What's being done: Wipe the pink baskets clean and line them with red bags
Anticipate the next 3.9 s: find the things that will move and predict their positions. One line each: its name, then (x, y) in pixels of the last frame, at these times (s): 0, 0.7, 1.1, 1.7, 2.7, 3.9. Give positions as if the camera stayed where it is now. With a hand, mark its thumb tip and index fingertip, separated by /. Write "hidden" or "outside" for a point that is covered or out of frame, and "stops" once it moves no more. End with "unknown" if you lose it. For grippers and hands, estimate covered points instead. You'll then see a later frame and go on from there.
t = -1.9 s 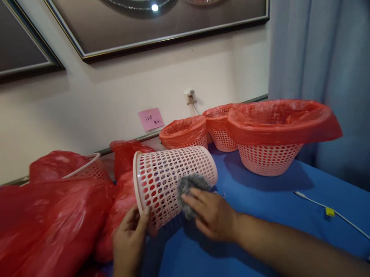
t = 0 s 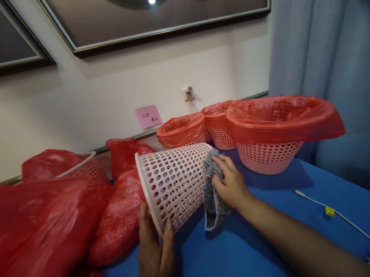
pink perforated plastic basket: (175, 185) (184, 183) (180, 186) (177, 186) (176, 188) (177, 194)
grey cleaning cloth: (214, 189) (209, 178) (212, 173) (203, 182) (206, 186) (206, 187)
left hand: (167, 222)/(142, 203) (189, 228)/(192, 220) (188, 239)/(194, 237) (198, 237)/(190, 207) (169, 234)/(161, 216) (203, 265)/(202, 226)
right hand: (215, 179)/(208, 159) (210, 180)/(212, 154) (216, 177)/(208, 159) (210, 198)/(192, 180) (212, 192)/(201, 169) (213, 200)/(198, 183)

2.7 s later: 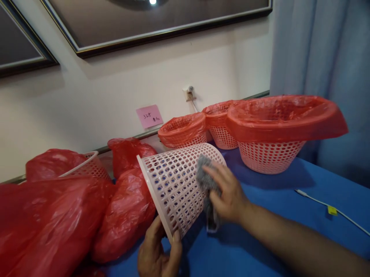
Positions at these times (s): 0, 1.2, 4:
grey cleaning cloth: (208, 185) (208, 186) (224, 189)
left hand: (171, 232)/(164, 213) (206, 262)/(204, 224) (188, 247)/(194, 227)
right hand: (214, 191)/(203, 168) (215, 199)/(200, 182) (227, 169)/(223, 150)

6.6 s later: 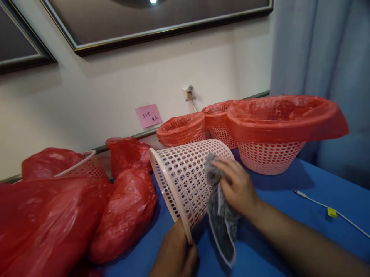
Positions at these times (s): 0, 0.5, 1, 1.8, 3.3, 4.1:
pink perforated plastic basket: (188, 182) (175, 191) (175, 189) (174, 186) hidden (181, 186)
grey cleaning cloth: (221, 202) (209, 193) (223, 195) (212, 191) (219, 172) (212, 175)
left hand: (195, 243)/(208, 215) (173, 236)/(177, 211) unknown
right hand: (223, 181)/(208, 167) (212, 205)/(195, 190) (226, 170)/(217, 158) (208, 191)/(210, 162) (223, 172)/(214, 156) (219, 184)/(209, 166)

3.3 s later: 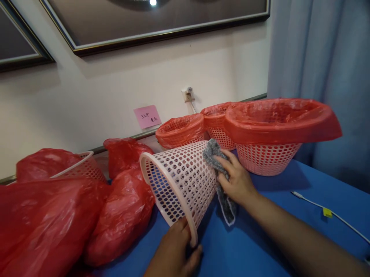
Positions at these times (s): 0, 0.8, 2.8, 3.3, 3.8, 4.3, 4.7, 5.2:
pink perforated plastic basket: hidden (180, 187) (175, 191) (170, 194) (173, 196) (176, 197) (173, 196) (171, 194)
grey cleaning cloth: (218, 173) (211, 175) (215, 179) (200, 190) (222, 171) (220, 176) (205, 182) (199, 191)
right hand: (221, 173)/(213, 157) (218, 184)/(208, 167) (218, 181)/(208, 165) (211, 208)/(194, 191) (224, 174)/(215, 158) (222, 177)/(213, 161) (216, 194)/(201, 180) (213, 208)/(195, 191)

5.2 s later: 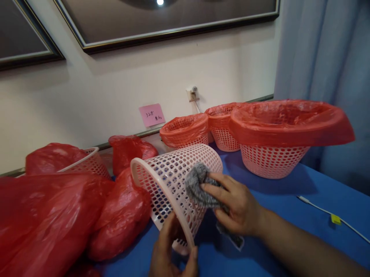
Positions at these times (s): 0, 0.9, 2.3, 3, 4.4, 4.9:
pink perforated plastic basket: (175, 192) hidden hidden (179, 195) (171, 204) (176, 202)
grey cleaning cloth: (203, 191) (229, 181) (223, 173) (227, 182) (205, 188) (221, 171)
right hand: (218, 209)/(200, 191) (230, 172)/(221, 158) (228, 178)/(217, 161) (228, 175)/(219, 160) (222, 203)/(205, 188) (228, 178)/(217, 161)

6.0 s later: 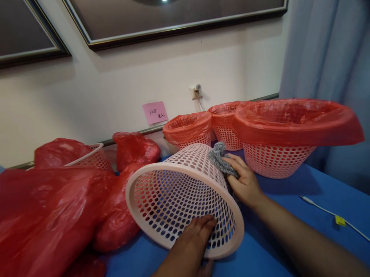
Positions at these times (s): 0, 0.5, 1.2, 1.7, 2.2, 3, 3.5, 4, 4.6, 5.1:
pink perforated plastic basket: (185, 202) (190, 202) (180, 209) (179, 210) (184, 198) (189, 198) (182, 193) (189, 182) (183, 186) (184, 187)
grey cleaning cloth: (221, 161) (224, 162) (227, 158) (221, 166) (230, 159) (222, 157) (200, 153) (184, 239) (213, 177) (221, 164)
left hand: (202, 264)/(217, 224) (206, 268)/(217, 227) outside/(216, 235) (204, 271)/(216, 234) (144, 210)/(134, 196) (153, 214)/(155, 201) (152, 211)/(155, 196) (156, 214)/(160, 199) (151, 204)/(148, 196) (155, 205)/(154, 195)
right hand: (231, 178)/(219, 162) (230, 175)/(219, 162) (231, 173)/(222, 161) (226, 191)/(221, 168) (227, 166)/(230, 157) (223, 167)/(216, 148) (201, 166)/(189, 148) outside/(177, 271) (221, 189)/(212, 189) (228, 175)/(218, 169)

